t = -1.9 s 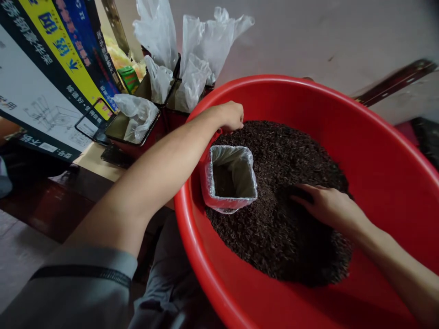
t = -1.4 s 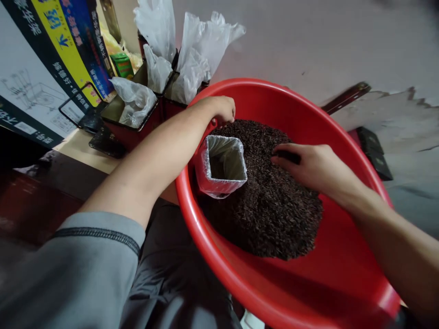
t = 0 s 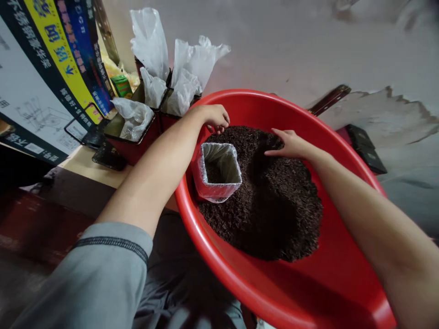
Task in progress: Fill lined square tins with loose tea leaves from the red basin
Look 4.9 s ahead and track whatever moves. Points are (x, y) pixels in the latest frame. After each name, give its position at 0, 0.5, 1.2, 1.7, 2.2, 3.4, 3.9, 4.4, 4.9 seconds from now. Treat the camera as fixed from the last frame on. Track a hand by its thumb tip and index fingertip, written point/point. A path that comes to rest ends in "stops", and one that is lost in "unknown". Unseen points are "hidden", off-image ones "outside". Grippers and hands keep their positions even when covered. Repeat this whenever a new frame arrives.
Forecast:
right hand: (262, 151)/(271, 128) (264, 148)/(257, 138) (229, 159)/(215, 149) (244, 151)/(236, 129) (251, 166)/(238, 153) (228, 164)/(214, 164) (253, 154)/(242, 131) (267, 176)/(260, 156) (262, 163)/(249, 149)

